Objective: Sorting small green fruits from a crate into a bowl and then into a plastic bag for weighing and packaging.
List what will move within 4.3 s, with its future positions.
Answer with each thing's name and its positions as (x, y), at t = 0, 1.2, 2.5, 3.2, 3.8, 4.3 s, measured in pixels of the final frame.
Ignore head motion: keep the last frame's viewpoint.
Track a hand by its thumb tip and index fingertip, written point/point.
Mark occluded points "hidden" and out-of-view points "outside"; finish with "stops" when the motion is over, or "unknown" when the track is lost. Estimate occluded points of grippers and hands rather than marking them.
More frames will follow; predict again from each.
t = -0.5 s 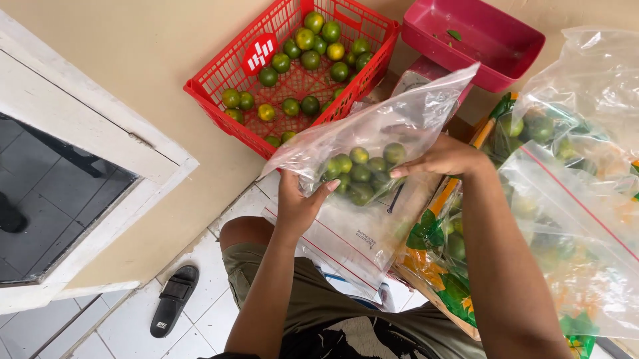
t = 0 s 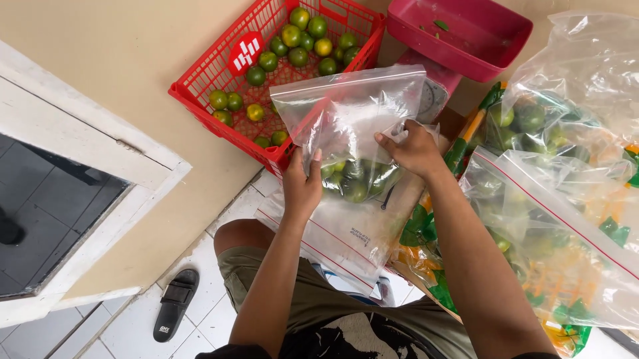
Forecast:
clear zip bag of green fruits: (352, 145) (430, 128) (561, 122) stops
left hand: (321, 150)/(317, 145) (399, 88)/(388, 119) (635, 133)/(625, 93) (535, 111)/(546, 85) (275, 59)/(269, 48) (259, 130)/(261, 110)
right hand: (377, 137)/(398, 136) (555, 71)/(547, 114) (623, 127)/outside (559, 114)/(602, 71) (303, 76)/(302, 53) (309, 130)/(298, 106)

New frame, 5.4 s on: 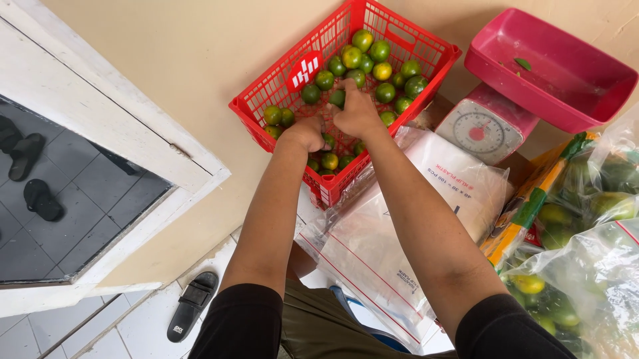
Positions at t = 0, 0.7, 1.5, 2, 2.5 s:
green citrus fruit: (326, 142) (318, 82) stops
dark green citrus fruit: (338, 99) (345, 78) stops
left hand: (329, 148)/(323, 131) (316, 81)/(320, 63) (311, 73)/(319, 66) (333, 91)/(317, 71) (324, 85)/(322, 64)
right hand: (333, 106)/(339, 90) (337, 79)/(346, 65) (337, 83)/(349, 67) (341, 78)/(348, 63) (343, 80)/(351, 62)

